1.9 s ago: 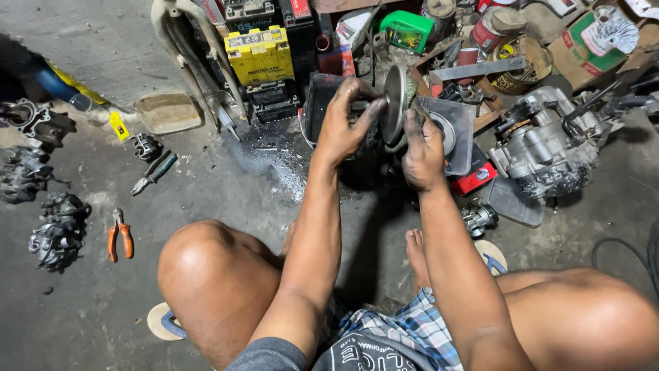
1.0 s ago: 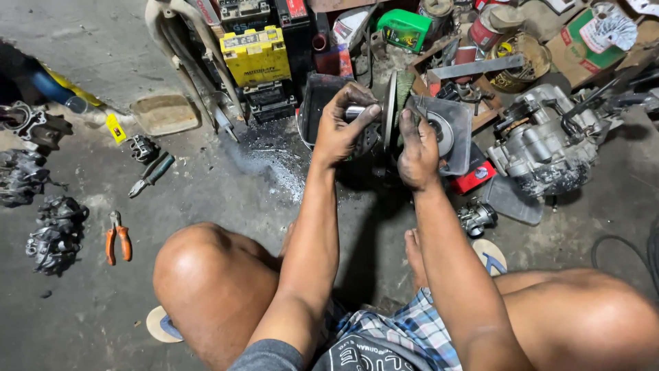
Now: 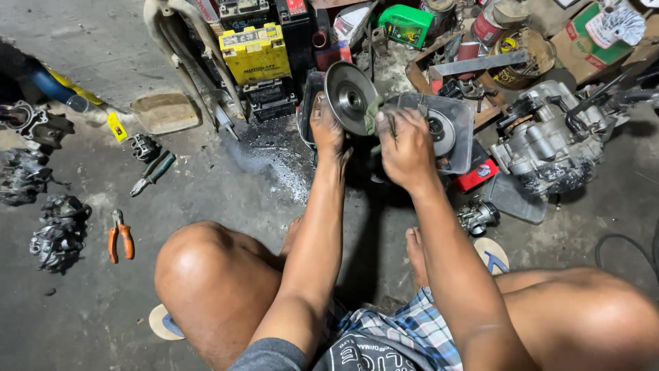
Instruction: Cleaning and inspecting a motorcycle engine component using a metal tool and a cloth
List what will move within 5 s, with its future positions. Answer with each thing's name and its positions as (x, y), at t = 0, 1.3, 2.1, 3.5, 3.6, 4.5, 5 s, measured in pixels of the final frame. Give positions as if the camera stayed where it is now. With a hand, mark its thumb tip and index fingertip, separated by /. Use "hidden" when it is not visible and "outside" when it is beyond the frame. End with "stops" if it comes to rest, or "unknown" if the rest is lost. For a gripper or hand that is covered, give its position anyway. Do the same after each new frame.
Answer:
round metal pulley with hollow shaft: (351, 98) (335, 94) (344, 84) (392, 92) (385, 93) (329, 98) (324, 96)
dark green cloth: (374, 113) (401, 122) hidden hidden hidden (358, 122) (358, 122)
small wire brush with green handle: hidden hidden hidden hidden hidden (356, 148) (371, 105)
left hand: (327, 90)/(334, 100) (333, 86)/(338, 93) (324, 86)/(333, 87) (378, 94)/(370, 85) (369, 94)/(361, 83) (286, 90)/(308, 85) (283, 98)/(306, 85)
right hand: (379, 115)/(377, 118) (451, 87)/(428, 103) (394, 122)/(387, 107) (413, 101)/(414, 94) (410, 102)/(410, 96) (351, 152)/(359, 145) (381, 113)/(387, 115)

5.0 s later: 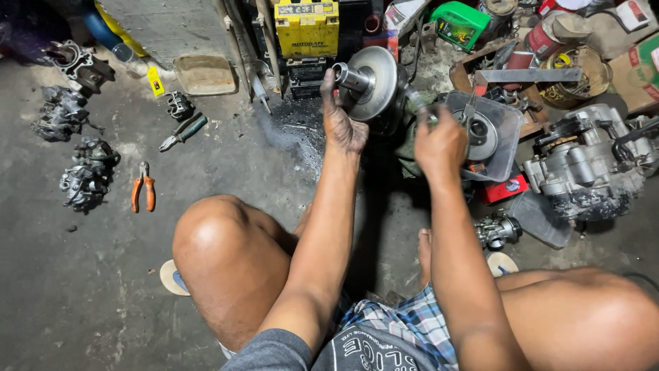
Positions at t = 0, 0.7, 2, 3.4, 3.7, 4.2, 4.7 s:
round metal pulley with hollow shaft: (369, 82) (360, 82) (361, 87) (369, 85) (386, 94) (383, 97) (370, 90)
small wire brush with green handle: (416, 100) (379, 103) (394, 134) (404, 84) (418, 85) (412, 81) (408, 102)
left hand: (327, 78)/(351, 68) (327, 83)/(347, 74) (335, 79)/(341, 80) (348, 79)/(347, 74) (365, 83)/(357, 79) (372, 85)/(370, 85) (352, 85)/(359, 80)
right hand: (425, 111)/(430, 113) (396, 132)/(389, 115) (394, 146)/(396, 138) (407, 112)/(409, 110) (405, 108)/(410, 110) (422, 101)/(422, 95) (421, 116)/(424, 103)

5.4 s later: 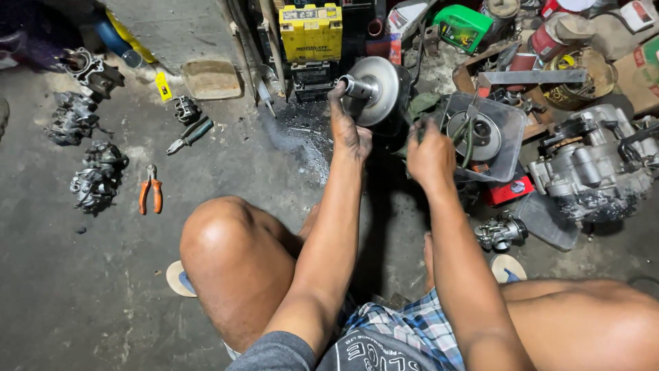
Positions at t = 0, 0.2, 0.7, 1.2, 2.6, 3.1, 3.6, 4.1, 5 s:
round metal pulley with hollow shaft: (370, 90) (380, 95) (368, 90) (364, 87) (374, 83) (379, 82) (380, 82) (380, 71) (381, 56)
small wire brush with green handle: (419, 129) (418, 119) (415, 86) (408, 97) (398, 105) (395, 111) (397, 106) (440, 80) (420, 130)
left hand: (335, 85)/(354, 83) (351, 82)/(369, 83) (354, 77)/(347, 87) (349, 78)/(344, 87) (332, 84)/(360, 75) (332, 79)/(364, 85) (336, 85)/(366, 77) (338, 84)/(385, 86) (347, 88)/(369, 71)
right hand: (414, 130)/(419, 130) (403, 142)/(410, 138) (431, 111)/(427, 96) (421, 114)/(414, 101) (417, 130)/(414, 111) (414, 134)/(408, 123) (415, 133)/(417, 110) (451, 109)/(452, 88) (416, 134)/(423, 122)

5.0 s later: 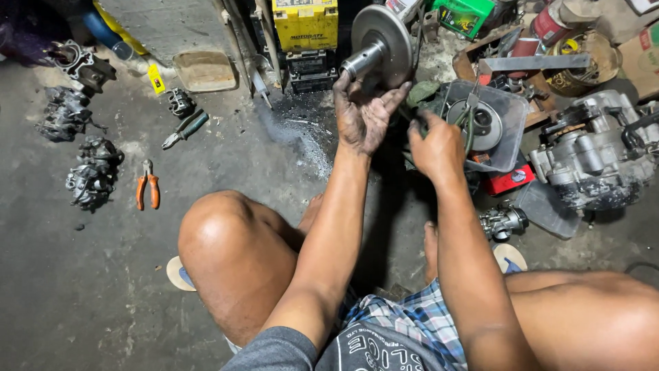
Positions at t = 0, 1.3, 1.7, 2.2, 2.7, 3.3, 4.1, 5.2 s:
round metal pulley with hollow shaft: (380, 47) (379, 57) (384, 57) (382, 52) (379, 56) (388, 46) (383, 39) (392, 42)
small wire brush with green handle: (420, 123) (411, 88) (415, 90) (414, 91) (414, 88) (423, 122) (418, 92) (426, 91)
left hand: (346, 81)/(368, 63) (343, 72)/(370, 71) (341, 70)/(375, 68) (341, 72)/(377, 71) (340, 77)/(371, 72) (343, 67)/(383, 57) (338, 66)/(379, 60) (339, 60)/(398, 55)
right hand: (416, 127)/(423, 115) (432, 112)/(426, 101) (436, 115)/(430, 104) (433, 115)/(429, 102) (435, 112)/(432, 96) (417, 125)/(423, 116) (434, 115)/(432, 107) (439, 116)/(437, 107)

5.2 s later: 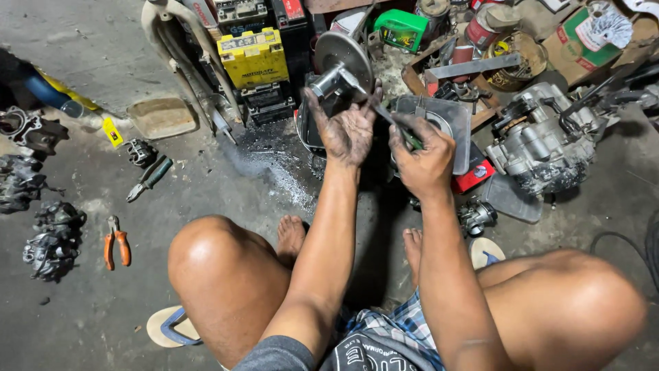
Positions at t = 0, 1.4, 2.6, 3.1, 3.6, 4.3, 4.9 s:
small wire brush with green handle: (379, 107) (382, 152) (367, 113) (362, 116) (361, 122) (365, 111) (361, 113)
left hand: (297, 89)/(350, 78) (304, 88)/(341, 75) (307, 91)/(336, 82) (308, 93)/(337, 90) (303, 93)/(336, 87) (299, 89)/(332, 80) (301, 98)/(334, 70)
right hand: (395, 128)/(392, 119) (380, 155)/(380, 143) (383, 132)/(380, 124) (377, 138)/(375, 126) (372, 139)/(368, 127) (376, 139)/(376, 125) (373, 142)/(377, 122)

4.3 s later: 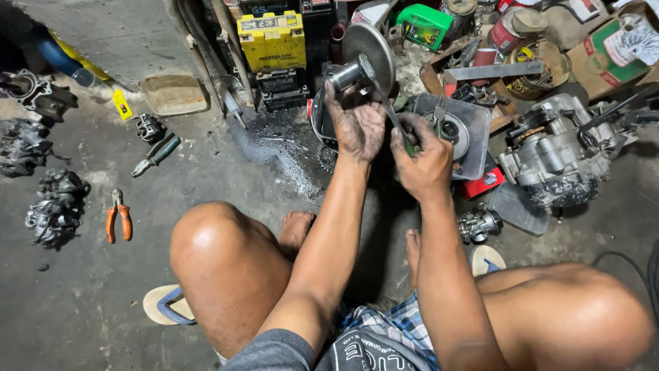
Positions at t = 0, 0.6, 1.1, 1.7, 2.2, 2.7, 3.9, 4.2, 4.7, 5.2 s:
round metal pulley with hollow shaft: (366, 63) (366, 62) (363, 62) (362, 63) (363, 67) (361, 65) (359, 66) (376, 68) (380, 73) (371, 68)
small wire brush with green handle: (389, 107) (385, 108) (385, 106) (435, 80) (418, 89) (398, 98) (374, 121) (370, 113) (377, 114) (418, 139)
left hand: (323, 78)/(357, 72) (325, 87)/(361, 62) (320, 84)/(355, 67) (317, 82)/(354, 69) (318, 88)/(358, 74) (311, 87)/(353, 74) (317, 91)/(360, 71) (329, 83)/(367, 76) (337, 82)/(376, 76) (335, 86)/(362, 68)
right hand: (398, 136)/(399, 122) (394, 140)/(401, 119) (396, 135)/(396, 119) (433, 119)/(435, 107) (395, 160)/(395, 146) (419, 128)/(418, 118) (396, 152)/(393, 131) (389, 140)/(383, 128) (395, 141)/(390, 129) (423, 135)/(426, 117)

